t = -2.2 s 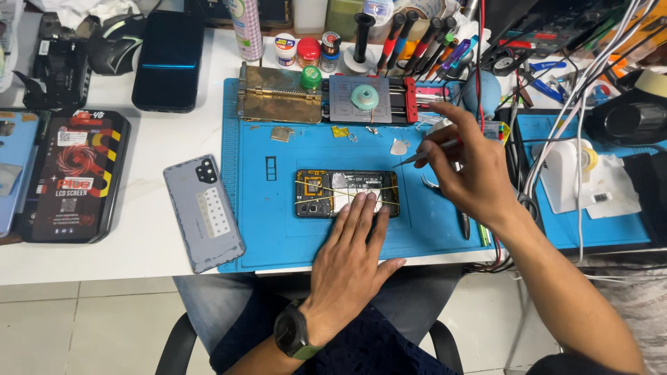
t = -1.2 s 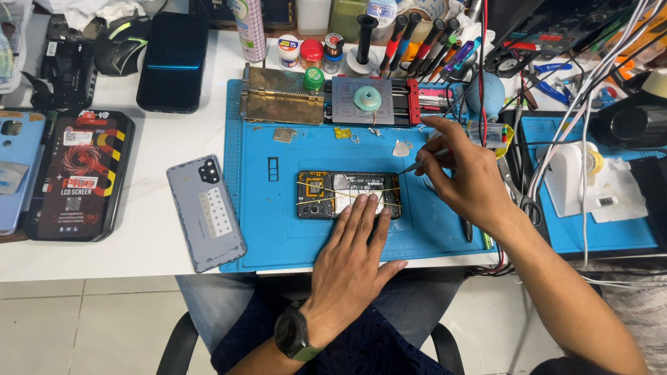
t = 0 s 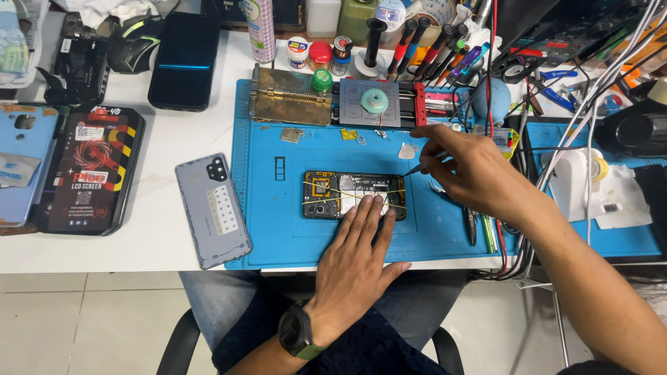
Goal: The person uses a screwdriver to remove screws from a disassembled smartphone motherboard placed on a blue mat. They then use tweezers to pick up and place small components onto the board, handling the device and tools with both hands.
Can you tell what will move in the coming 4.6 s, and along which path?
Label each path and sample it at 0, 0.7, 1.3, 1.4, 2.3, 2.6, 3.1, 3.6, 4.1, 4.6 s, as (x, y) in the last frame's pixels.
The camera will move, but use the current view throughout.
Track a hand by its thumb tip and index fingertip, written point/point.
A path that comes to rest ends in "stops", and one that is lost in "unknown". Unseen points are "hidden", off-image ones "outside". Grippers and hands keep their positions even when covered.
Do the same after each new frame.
precision screwdriver with red cap: (436, 160) (429, 162) (422, 164) (421, 163) (292, 157) (287, 169) (318, 151) (449, 163) (440, 162) (444, 159)
left hand: (412, 263)/(393, 210) (412, 262)/(392, 210) (413, 264)/(393, 210) (413, 264)/(392, 210) (408, 268)/(387, 215) (406, 268)/(386, 220) (408, 268)/(388, 215) (411, 262)/(395, 210) (422, 260)/(403, 203) (419, 261)/(400, 194)
right hand: (428, 162)/(413, 135) (416, 166)/(404, 132) (411, 157)/(405, 137) (407, 157)/(407, 129) (287, 150)/(274, 114) (280, 162)/(270, 128) (310, 145)/(309, 107) (451, 149)/(461, 132) (445, 147)/(453, 132) (453, 145)/(462, 131)

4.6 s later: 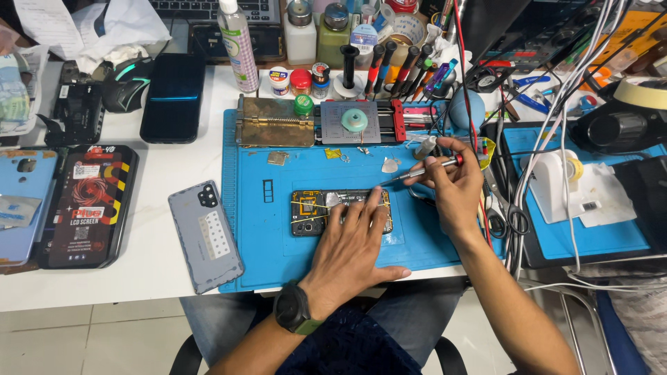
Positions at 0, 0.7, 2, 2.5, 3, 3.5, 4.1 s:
precision screwdriver with red cap: (423, 171) (416, 176) (414, 177) (373, 181) (364, 178) (359, 177) (360, 172)
opened smartphone with rubber bands: (341, 213) (341, 215) (339, 215) (329, 218) (319, 218) stops
left hand: (406, 272)/(383, 208) (376, 241)/(368, 182) (377, 242)/(368, 186) (362, 242)/(358, 190) (352, 241)/(344, 198) (356, 238)/(343, 195) (363, 254)/(351, 226)
right hand: (430, 158)/(438, 143) (423, 164)/(429, 145) (414, 168)/(422, 148) (374, 176)/(363, 166) (363, 175)/(353, 161) (359, 178)/(332, 154) (356, 180)/(332, 147)

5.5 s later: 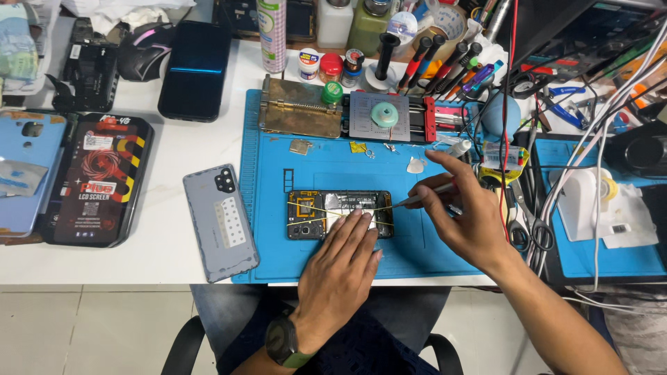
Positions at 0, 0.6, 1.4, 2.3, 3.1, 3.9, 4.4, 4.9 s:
precision screwdriver with red cap: (428, 194) (426, 194) (428, 193) (409, 200) (403, 199) (456, 187) (534, 206) (488, 202)
opened smartphone with rubber bands: (340, 215) (340, 215) (340, 215) (340, 215) (340, 215) (340, 214) (402, 292) (346, 213)
left hand: (379, 253)/(376, 229) (380, 251)/(378, 227) (380, 251)/(378, 227) (383, 259)/(382, 241) (380, 258)/(378, 242) (341, 245)/(344, 171) (398, 330)/(395, 267) (347, 245)/(341, 193)
right hand: (419, 194)/(428, 156) (416, 194)/(421, 159) (416, 193)/(422, 159) (392, 198)/(403, 191) (394, 193)/(392, 176) (457, 184)/(458, 156) (539, 191)/(552, 178) (501, 189)/(515, 169)

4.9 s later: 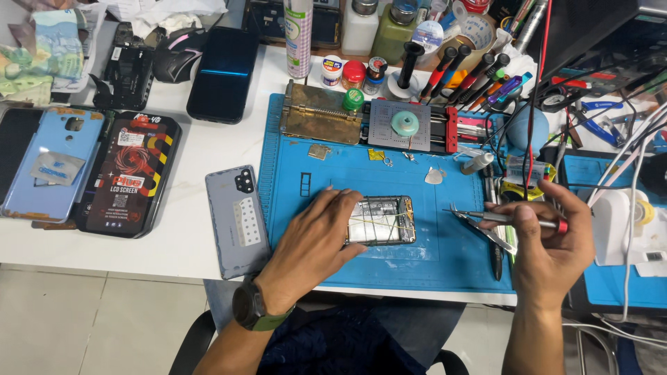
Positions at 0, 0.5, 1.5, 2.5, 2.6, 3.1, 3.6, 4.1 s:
precision screwdriver with red cap: (511, 219) (476, 220) (474, 216) (477, 215) (477, 216) (473, 215) (490, 209) (336, 108)
gray phone back cover: (238, 221) (238, 221) (235, 224) (249, 198) (256, 202) (257, 214) stops
brass spring-loaded board holder: (322, 114) (322, 114) (322, 114) (322, 114) (322, 114) (322, 114) (323, 118) (217, 96)
small green-lidded jar: (353, 100) (353, 100) (353, 100) (353, 100) (353, 100) (353, 100) (353, 100) (248, 62)
left hand: (362, 252)/(358, 200) (367, 251)/(353, 190) (261, 226)/(224, 192) (267, 215)/(224, 171) (274, 218)/(232, 174) (290, 155)/(298, 126) (306, 114)/(322, 102) (194, 98)/(198, 93)
right hand: (525, 206)/(541, 185) (489, 209)/(502, 189) (485, 202)/(498, 190) (488, 202)/(502, 190) (488, 203)/(503, 190) (484, 201)/(497, 190) (506, 196)/(516, 178) (325, 109)/(322, 102)

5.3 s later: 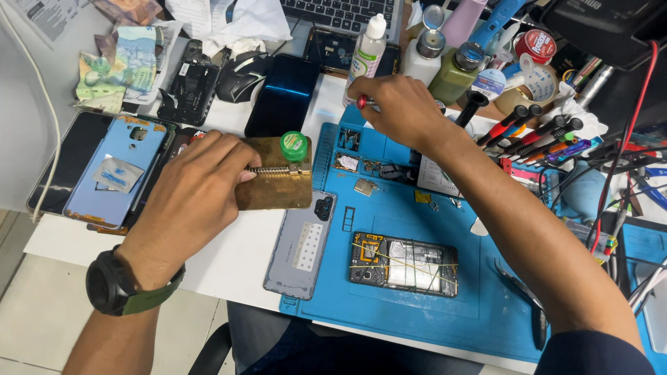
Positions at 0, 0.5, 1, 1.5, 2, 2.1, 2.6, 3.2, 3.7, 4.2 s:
precision screwdriver with red cap: (370, 104) (377, 107) (384, 103) (364, 118) (361, 118) (360, 117) (365, 112) (382, 136) (436, 177) (493, 226)
brass spring-loaded board holder: (267, 172) (264, 174) (265, 177) (264, 177) (263, 177) (262, 177) (258, 179) (262, 175) (351, 145) (375, 151)
small green-lidded jar: (294, 146) (289, 148) (291, 150) (290, 150) (289, 150) (287, 150) (282, 151) (290, 147) (379, 121) (404, 137)
left hand: (234, 171)/(250, 171) (229, 175)/(246, 173) (234, 177)/(249, 174) (230, 176)/(247, 175) (230, 177)/(246, 175) (228, 179)/(246, 173) (226, 178)/(240, 176) (233, 175)/(248, 171) (337, 145)/(341, 137) (356, 155)/(373, 137)
right hand: (367, 105)/(352, 95) (366, 103)/(362, 91) (372, 98)/(372, 80) (359, 112)/(369, 66) (353, 114)/(363, 68) (355, 111)/(365, 66) (364, 102)/(374, 57) (377, 126)/(369, 105) (433, 161)/(416, 139) (501, 206)/(507, 165)

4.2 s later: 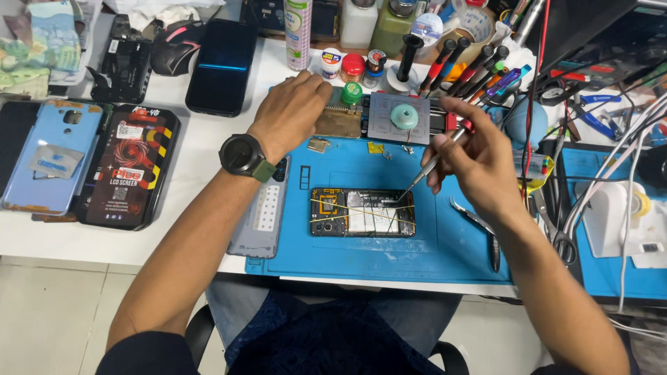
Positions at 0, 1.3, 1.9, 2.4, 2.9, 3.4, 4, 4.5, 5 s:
precision screwdriver with red cap: (435, 161) (363, 203) (443, 257) (445, 263) (449, 225) (443, 227) (424, 221) (424, 228) (429, 229)
left hand: (308, 119)/(321, 98) (327, 236)/(323, 234) (401, 266)/(396, 268) (401, 265)/(400, 271) (417, 272)/(404, 253) (402, 241)/(401, 232) (400, 236)/(397, 236) (406, 239)/(395, 237) (408, 241)/(397, 237)
right hand: (438, 140)/(441, 101) (366, 184)/(372, 153) (445, 252)/(460, 213) (436, 263)/(448, 227) (443, 220)/(458, 187) (434, 228)/(437, 195) (420, 225)/(426, 224) (427, 229)/(401, 205) (411, 239)/(405, 196)

